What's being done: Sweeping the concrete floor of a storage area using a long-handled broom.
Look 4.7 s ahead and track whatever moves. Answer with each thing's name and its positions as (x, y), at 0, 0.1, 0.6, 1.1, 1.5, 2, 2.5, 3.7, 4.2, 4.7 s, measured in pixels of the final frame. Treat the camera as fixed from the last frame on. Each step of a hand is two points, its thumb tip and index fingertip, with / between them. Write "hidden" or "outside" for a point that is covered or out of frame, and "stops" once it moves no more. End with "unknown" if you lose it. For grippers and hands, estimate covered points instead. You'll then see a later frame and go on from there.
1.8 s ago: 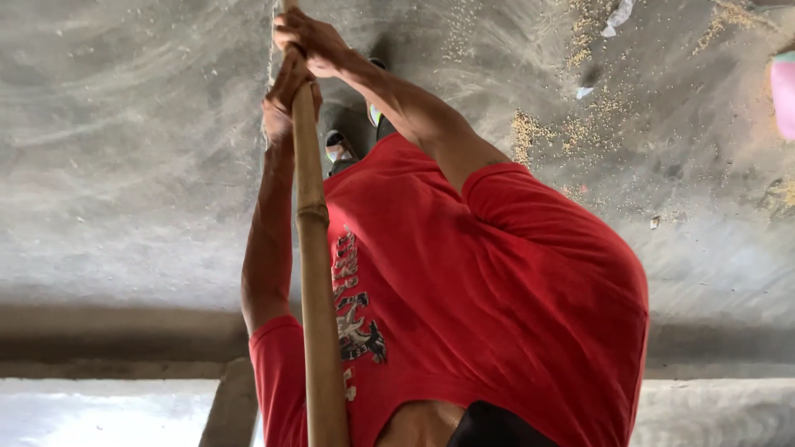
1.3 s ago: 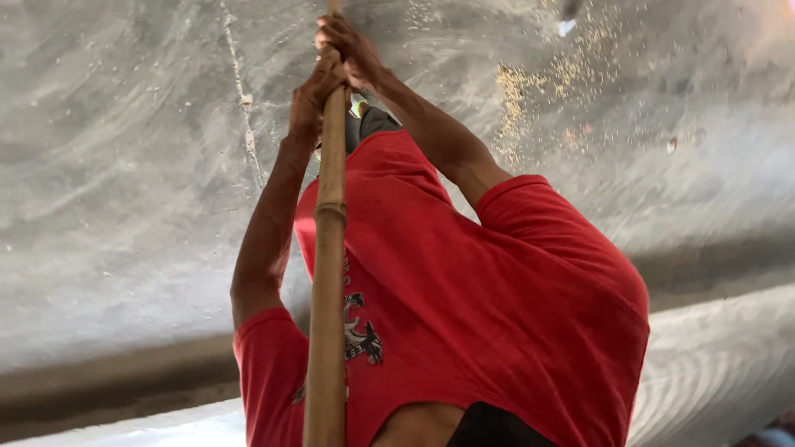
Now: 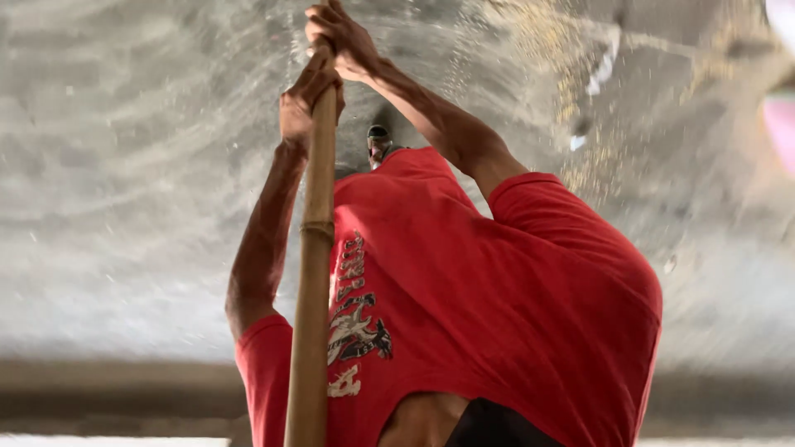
long bamboo-handled broom: (317, 230) (311, 237) (306, 223) (354, 181) (411, 174) (434, 156) (303, 235) (373, 254) (370, 290) (324, 324)
left hand: (344, 92)/(344, 84) (312, 93)/(309, 86) (263, 121)/(252, 107) (355, 76)/(355, 62) (475, 66)/(481, 57) (510, 78)/(520, 66) (368, 80)/(371, 70) (426, 152)/(435, 138) (452, 196)/(458, 190) (363, 170)/(362, 159)
right hand: (309, 47)/(315, 40) (278, 60)/(281, 49) (234, 108)/(230, 102) (324, 52)/(328, 41) (454, 60)/(454, 44) (495, 35)/(510, 32) (337, 30)/(344, 11) (406, 114)/(415, 104) (439, 140)/(453, 137) (325, 130)/(327, 118)

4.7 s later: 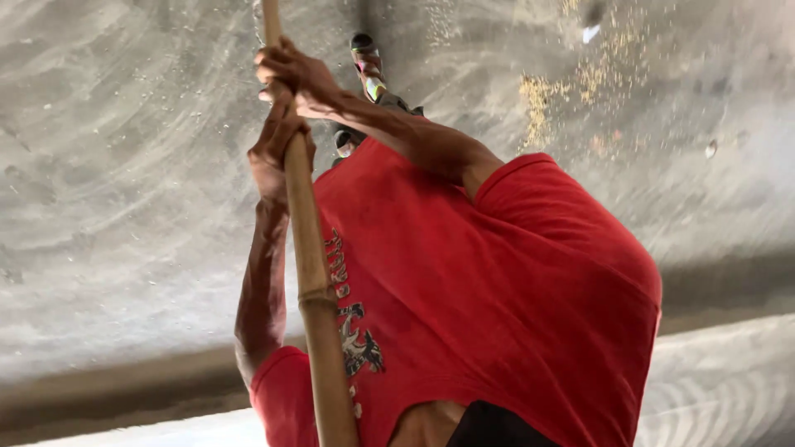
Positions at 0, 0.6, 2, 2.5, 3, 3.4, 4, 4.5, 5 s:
long bamboo-handled broom: (317, 300) (333, 192) (333, 155) (301, 118) (286, 87) (304, 61) (309, 7) outside (129, 28)
left hand: (313, 134)/(307, 122) (337, 37)/(335, 22) outside outside outside outside outside outside outside
right hand: (270, 98)/(266, 84) (309, 26)/(305, 8) outside outside outside outside outside outside outside

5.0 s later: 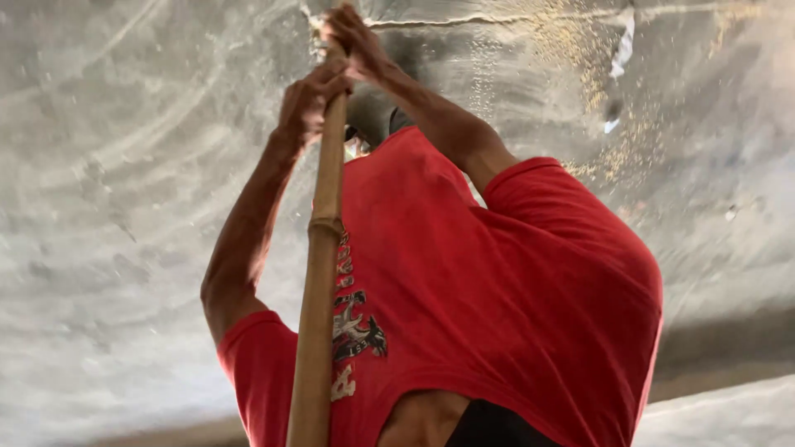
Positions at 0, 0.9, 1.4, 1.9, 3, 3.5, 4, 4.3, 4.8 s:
long bamboo-handled broom: (325, 227) (288, 219) (357, 122) (430, 94) (369, 116) (359, 129) (350, 52) outside outside
left hand: (345, 102)/(349, 88) (255, 101)/(250, 86) (395, 6)/outside (507, 13)/outside outside (299, 4)/outside outside outside outside
right hand: (329, 59)/(327, 39) (246, 77)/(232, 72) outside outside outside (253, 4)/(257, 8) outside outside outside

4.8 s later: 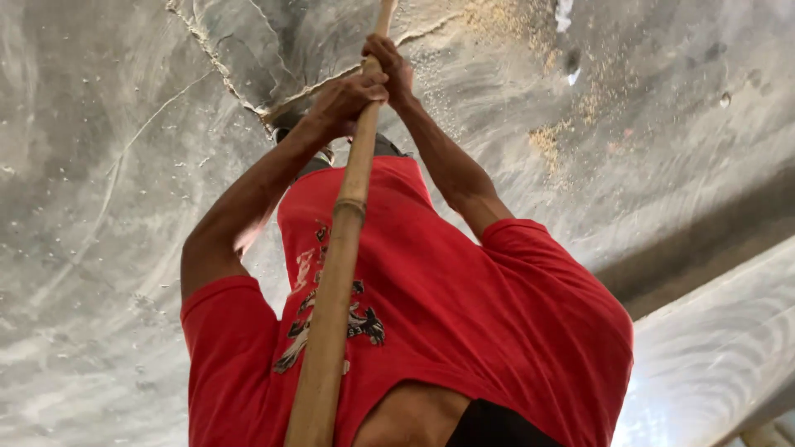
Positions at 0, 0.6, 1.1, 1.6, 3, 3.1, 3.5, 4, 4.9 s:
long bamboo-handled broom: (349, 207) (284, 231) (191, 321) (175, 324) (301, 124) (300, 117) (236, 124) (158, 219) (187, 149)
left hand: (370, 122)/(382, 100) (295, 128)/(300, 118) (107, 224)/(96, 215) (86, 237)/(77, 229) (337, 17)/outside outside outside (29, 92)/(17, 73) (112, 7)/outside
right hand: (369, 60)/(365, 48) (296, 46)/(287, 34) (82, 153)/(63, 155) (84, 199)/(69, 199) outside outside outside (14, 46)/outside outside

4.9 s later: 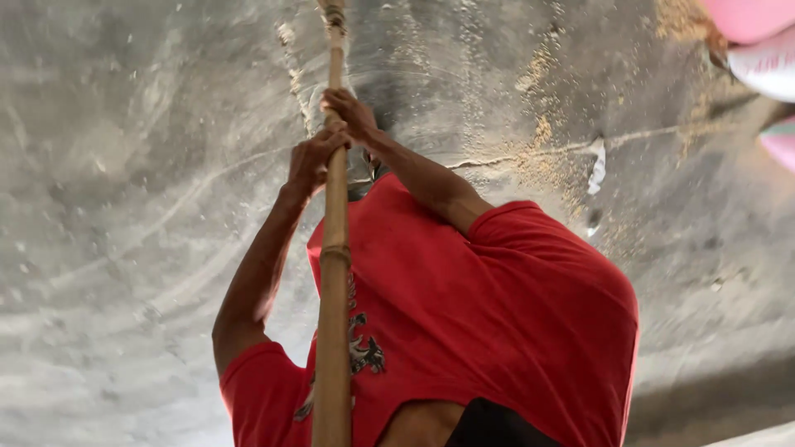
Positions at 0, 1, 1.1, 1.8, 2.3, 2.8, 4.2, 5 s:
long bamboo-handled broom: (335, 253) (444, 224) (442, 230) (344, 271) (275, 236) (284, 164) (341, 135) (199, 182)
left hand: (341, 157)/(344, 144) (501, 134)/(516, 124) (498, 121)/(514, 110) (336, 133)/(334, 114) (240, 117)/(238, 102) (302, 39)/(299, 20) (402, 42)/(415, 33) (132, 5)/outside
right hand: (332, 120)/(322, 110) (496, 91)/(496, 82) (491, 83)/(495, 74) (299, 77)/(291, 77) (224, 90)/(215, 85) (289, 23)/(283, 10) outside outside

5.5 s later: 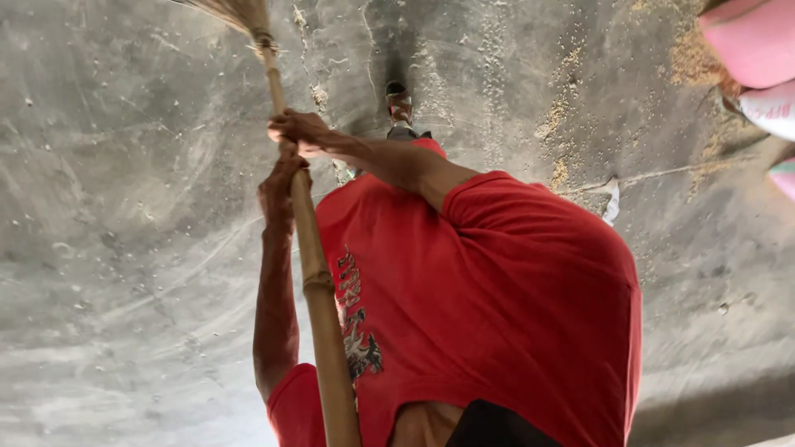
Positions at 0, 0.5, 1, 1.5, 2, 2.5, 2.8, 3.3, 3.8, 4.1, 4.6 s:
long bamboo-handled broom: (318, 283) (352, 220) (424, 174) (459, 178) (428, 178) (378, 205) (357, 211) (352, 181) (383, 134) (429, 107) (472, 113)
left hand: (301, 175)/(308, 166) (402, 110)/(407, 95) (507, 104)/(518, 90) (533, 119)/(551, 116) (503, 79)/(520, 71) (378, 65)/(381, 49) (312, 69)/(313, 54) (310, 68)/(305, 50) (399, 3)/outside (473, 0)/outside (536, 32)/(560, 20)
right hand: (281, 141)/(278, 140) (375, 80)/(375, 67) (493, 71)/(497, 61) (534, 98)/(547, 79) (505, 31)/(506, 19) (348, 17)/outside (278, 32)/(271, 26) (287, 53)/(275, 45) outside outside outside

